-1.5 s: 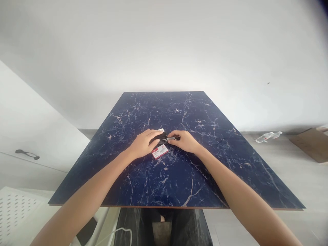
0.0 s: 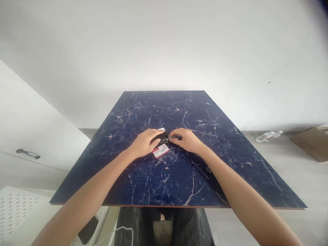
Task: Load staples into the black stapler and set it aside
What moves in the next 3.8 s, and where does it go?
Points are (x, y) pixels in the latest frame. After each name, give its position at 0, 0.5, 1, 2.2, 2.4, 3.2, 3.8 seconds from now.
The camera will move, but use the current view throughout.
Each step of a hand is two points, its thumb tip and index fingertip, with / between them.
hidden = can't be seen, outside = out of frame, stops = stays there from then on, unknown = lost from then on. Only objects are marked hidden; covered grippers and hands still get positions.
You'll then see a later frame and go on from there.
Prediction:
left hand: (159, 139)/(164, 132) (159, 139)/(164, 132) (159, 139)/(164, 132) (150, 144)/(149, 141) (150, 145)/(149, 142) (150, 145)/(153, 136) (152, 143)/(155, 130)
right hand: (172, 140)/(169, 138) (172, 140)/(169, 139) (172, 139)/(168, 139) (180, 138)/(181, 138) (179, 138)/(181, 138) unknown

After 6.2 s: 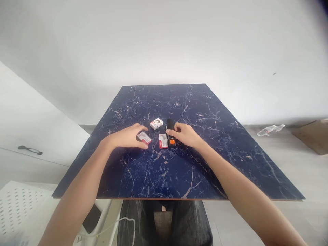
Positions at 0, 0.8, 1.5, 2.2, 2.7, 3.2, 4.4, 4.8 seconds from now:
black stapler with orange button: (171, 132) (171, 133) (171, 132) (171, 132) (171, 132) (170, 130) (232, 115) (236, 114)
red and white staple box: (163, 141) (163, 141) (163, 141) (163, 141) (163, 141) (162, 147) (227, 128) (222, 129)
red and white staple box: (144, 138) (163, 138) (164, 138) (163, 139) (163, 140) (163, 139) (225, 122) (222, 124)
small white printed box: (156, 124) (156, 124) (156, 124) (162, 125) (163, 127) (162, 128) (221, 115) (217, 116)
left hand: (148, 144)/(148, 130) (164, 147)/(166, 131) (164, 149)/(165, 129) (156, 130)/(160, 125) (161, 139)/(163, 127) (161, 150)/(162, 128) (227, 131)/(221, 109) (221, 128)/(217, 112)
right hand: (167, 131)/(179, 133) (167, 131)/(179, 133) (167, 131)/(178, 133) (167, 131)/(178, 133) (167, 131)/(178, 133) (166, 135)/(170, 117) (231, 117)/(230, 112) (231, 114)/(236, 105)

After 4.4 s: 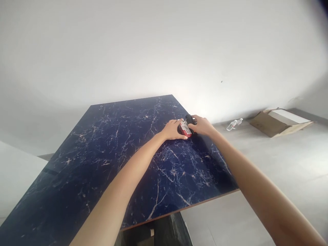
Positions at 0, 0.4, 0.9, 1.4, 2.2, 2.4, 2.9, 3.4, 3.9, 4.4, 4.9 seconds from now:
left hand: (188, 138)/(182, 118) (180, 137)/(176, 123) (134, 153)/(139, 147) (135, 156)/(141, 145) (135, 155)/(141, 146) (135, 155)/(141, 146) (136, 155)/(141, 145) (135, 155)/(141, 148) (120, 142)/(108, 152) stops
right hand: (190, 124)/(189, 119) (186, 123)/(189, 114) (116, 164)/(113, 147) (118, 165)/(116, 149) (119, 163)/(116, 149) (119, 163)/(116, 149) (119, 162)/(116, 149) (118, 163)/(116, 149) (142, 134)/(144, 126) (178, 128)/(187, 119) (179, 127)/(185, 120)

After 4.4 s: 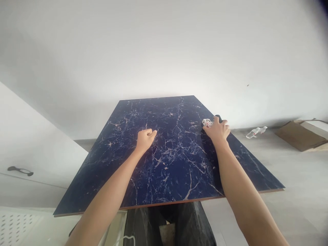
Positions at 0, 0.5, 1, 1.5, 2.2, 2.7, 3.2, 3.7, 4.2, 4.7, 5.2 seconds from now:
black stapler with orange button: (220, 122) (219, 121) (217, 122) (216, 122) (181, 119) (125, 127) (129, 133) (128, 130) stops
red and white staple box: hidden hidden hidden hidden (175, 125) (152, 132) (130, 140) hidden hidden hidden hidden
small white printed box: (207, 123) (207, 122) (206, 123) (204, 123) (171, 122) (121, 134) (121, 132) (122, 129) hidden hidden hidden
left hand: (155, 132)/(146, 137) (156, 132)/(147, 138) (153, 130)/(144, 136) (151, 130)/(143, 136) (144, 129)/(136, 135) (113, 128)/(109, 136) (125, 131)/(128, 131) (136, 136)/(124, 124) (136, 131)/(132, 120) (138, 132)/(133, 122) (137, 133)/(130, 122)
right hand: (205, 126)/(215, 119) (207, 125)/(213, 119) (206, 125)/(211, 119) (204, 126)/(209, 123) (173, 126)/(176, 122) (121, 136)/(126, 131) (132, 131)/(133, 129) (140, 123)/(140, 121) (143, 120)/(142, 119) (142, 120)/(141, 118) (141, 121)/(136, 123)

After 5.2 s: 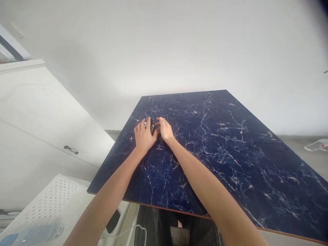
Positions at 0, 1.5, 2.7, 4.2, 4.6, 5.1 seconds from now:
black stapler with orange button: (150, 126) (149, 125) (152, 126) (144, 128) (141, 127) (142, 123)
red and white staple box: hidden hidden hidden (135, 130) (131, 124) hidden
left hand: (155, 129)/(149, 118) (145, 128)/(153, 127) (148, 128)/(149, 120) (134, 132)/(136, 125) (132, 124)/(130, 120) (143, 126)/(142, 123)
right hand: (161, 117)/(156, 120) (158, 128)/(154, 122) (165, 124)/(162, 120) (153, 132)/(150, 128) (152, 132)/(148, 125) (157, 125)/(154, 125)

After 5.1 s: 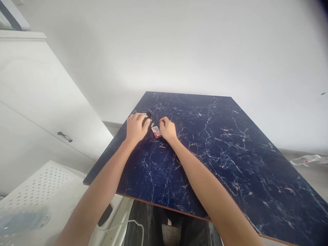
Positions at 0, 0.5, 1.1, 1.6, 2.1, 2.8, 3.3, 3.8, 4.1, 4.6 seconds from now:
left hand: (149, 121)/(148, 118) (139, 118)/(140, 114) (193, 132)/(188, 139) (192, 133)/(187, 140) (192, 133)/(188, 140) (192, 132)/(188, 139) (192, 133)/(188, 139) (191, 133)/(187, 138) (187, 130)/(183, 135) (183, 121)/(178, 129)
right hand: (163, 122)/(159, 122) (166, 124)/(162, 127) (198, 137)/(198, 143) (195, 137)/(195, 141) (196, 137)/(196, 142) (196, 137)/(194, 141) (196, 137)/(195, 141) (195, 137)/(195, 141) (193, 137)/(195, 143) (191, 139)/(194, 144)

